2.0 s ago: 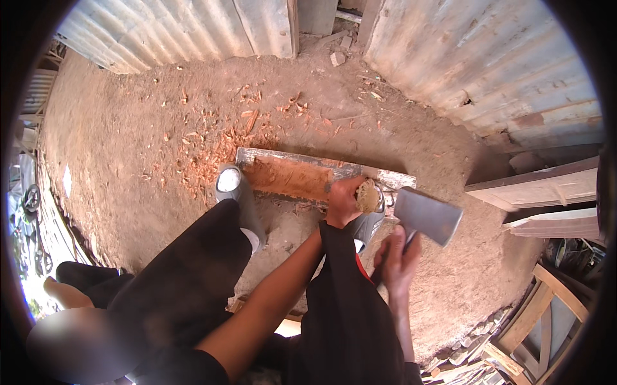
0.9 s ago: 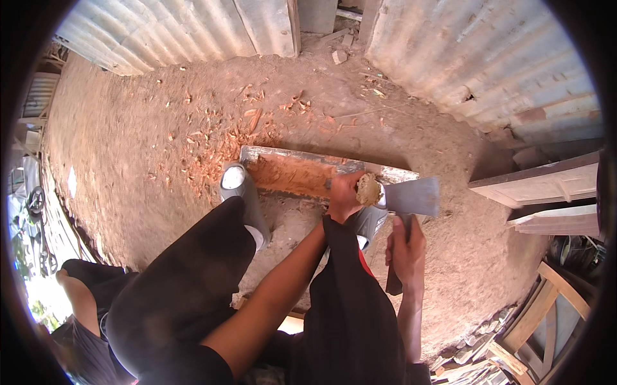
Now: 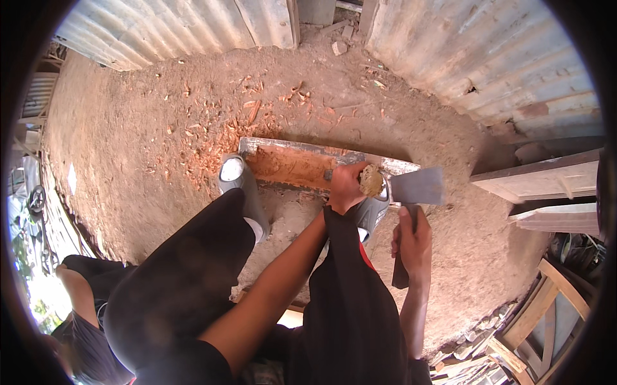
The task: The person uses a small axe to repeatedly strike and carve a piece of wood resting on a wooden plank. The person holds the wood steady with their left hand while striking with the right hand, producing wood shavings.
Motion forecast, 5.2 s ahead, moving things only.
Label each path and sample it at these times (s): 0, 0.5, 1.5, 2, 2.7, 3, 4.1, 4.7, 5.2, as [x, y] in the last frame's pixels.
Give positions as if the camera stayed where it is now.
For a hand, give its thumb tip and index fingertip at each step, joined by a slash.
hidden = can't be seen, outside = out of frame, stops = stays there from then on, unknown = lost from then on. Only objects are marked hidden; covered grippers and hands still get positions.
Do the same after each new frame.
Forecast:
small axe with dark handle: [413, 192] [403, 194] [413, 191] [420, 196] [410, 204] [431, 205] [421, 190] [416, 190] [405, 194]
right hand: [403, 208]/[401, 216] [399, 208]/[395, 213] [407, 208]/[402, 217] [401, 206]/[395, 212] [400, 223]/[395, 231] [407, 212]/[400, 218] [404, 207]/[401, 214] [403, 209]/[401, 208] [400, 208]/[397, 214]

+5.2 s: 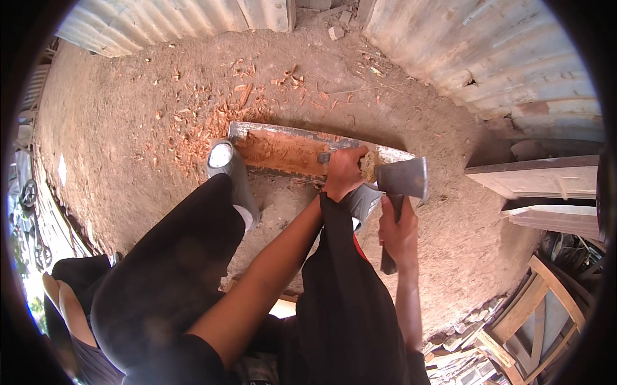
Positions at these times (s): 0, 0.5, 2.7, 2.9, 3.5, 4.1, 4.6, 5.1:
small axe with dark handle: [398, 184] [430, 182] [412, 180] [402, 183] [431, 179] [413, 182] [399, 175] [413, 174]
right hand: [394, 198]/[390, 204] [408, 194]/[400, 197] [399, 198]/[399, 203] [389, 197]/[391, 200] [410, 190]/[405, 194] [401, 195]/[398, 198] [386, 190]/[382, 196] [398, 188]/[394, 197]

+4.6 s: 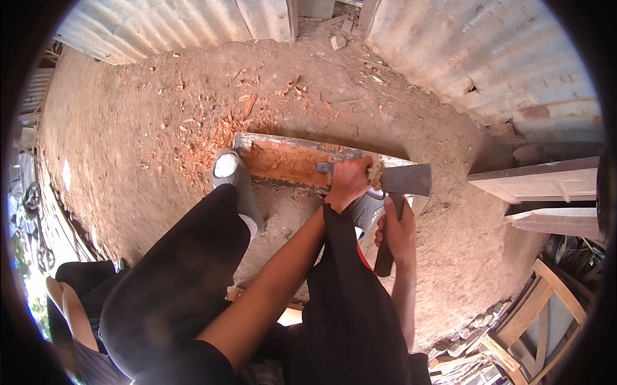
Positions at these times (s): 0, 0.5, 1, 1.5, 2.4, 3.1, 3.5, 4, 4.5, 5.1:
small axe with dark handle: [401, 184] [415, 182] [398, 179] [433, 181] [399, 178] [400, 183] [410, 180] [435, 188] [426, 188] [422, 205]
left hand: [373, 175]/[370, 166] [372, 173]/[363, 165] [368, 170]/[364, 162] [372, 168]/[362, 159] [369, 173]/[367, 164] [366, 173]/[363, 162] [364, 171]/[362, 160] [368, 172]/[362, 162] [371, 178]/[364, 168] [378, 189]/[372, 178]
right hand: [388, 199]/[385, 204] [400, 197]/[396, 205] [392, 197]/[387, 204] [412, 195]/[407, 200] [390, 198]/[388, 202] [399, 197]/[392, 205] [404, 196]/[398, 203] [420, 194]/[407, 196] [418, 205]/[408, 208] [407, 223]/[402, 219]

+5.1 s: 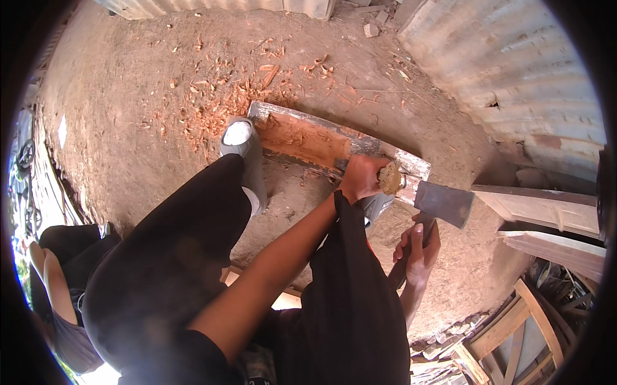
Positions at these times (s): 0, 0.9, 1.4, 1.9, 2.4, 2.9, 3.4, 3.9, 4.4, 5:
small axe with dark handle: [437, 206] [429, 202] [426, 198] [430, 195] [445, 191] [411, 177] [423, 187] [428, 185] [411, 190] [428, 192]
chisel with frayed wooden handle: [386, 178] [387, 175] [388, 176] [384, 173] [384, 173] [376, 168] stops
left hand: [391, 182]/[388, 171] [390, 177]/[386, 167] [395, 180]/[386, 171] [389, 174]/[383, 166] [391, 175]/[383, 168] [386, 169]/[378, 161] [391, 171]/[384, 161] [388, 172]/[379, 163] [387, 173]/[380, 164] [383, 173]/[376, 163]
right hand: [420, 222]/[414, 217] [411, 219]/[409, 217] [404, 208]/[401, 211] [416, 208]/[410, 213] [428, 202]/[420, 204] [402, 200]/[399, 205] [407, 201]/[401, 205] [417, 203]/[410, 209] [404, 203]/[397, 211] [414, 199]/[405, 202]

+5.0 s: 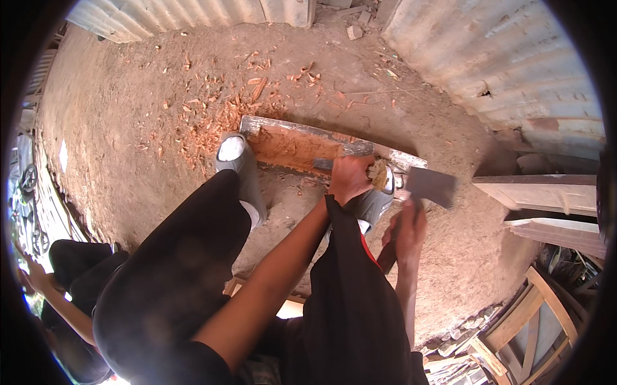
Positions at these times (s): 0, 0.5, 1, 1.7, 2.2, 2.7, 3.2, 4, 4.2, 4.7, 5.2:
small axe with dark handle: [424, 190] [416, 191] [400, 187] [440, 195] [407, 187] [413, 185] [406, 184] [431, 176] [412, 179] [430, 179] [421, 175]
chisel with frayed wooden handle: [373, 173] [371, 174] [366, 177] [378, 188] [376, 178] [366, 166] stops
left hand: [378, 175]/[371, 166] [376, 177]/[369, 167] [371, 179]/[365, 168] [382, 193]/[379, 177] [386, 180]/[379, 170] [376, 169]/[369, 158] [381, 169]/[373, 158] [383, 168]/[372, 161] [381, 169]/[370, 162] [383, 170]/[373, 162] [377, 168]/[368, 162]
right hand: [410, 199]/[402, 202] [404, 206]/[397, 212] [392, 205]/[388, 213] [434, 212]/[422, 215] [397, 212]/[398, 215] [397, 208]/[396, 213] [393, 205]/[393, 208] [413, 194]/[408, 201] [403, 198]/[400, 207] [406, 189]/[404, 197] [412, 194]/[405, 200]

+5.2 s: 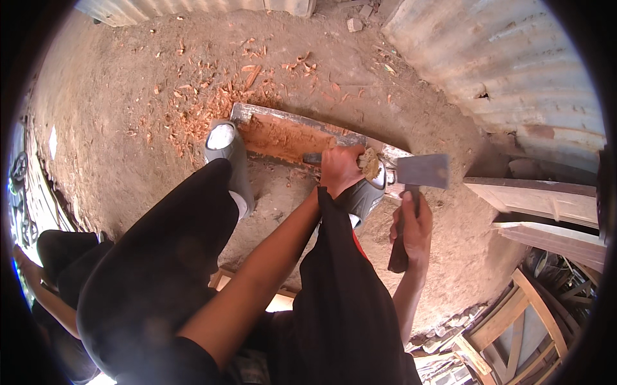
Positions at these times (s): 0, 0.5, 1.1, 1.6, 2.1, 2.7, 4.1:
small axe with dark handle: [417, 174] [403, 185] [432, 196] [404, 186] [421, 190] [390, 182] [429, 179]
right hand: [408, 193]/[400, 198] [388, 203]/[385, 205] [415, 199]/[403, 203] [397, 205]/[387, 210] [403, 198]/[394, 200] [381, 198]/[378, 204] [403, 190]/[396, 193]

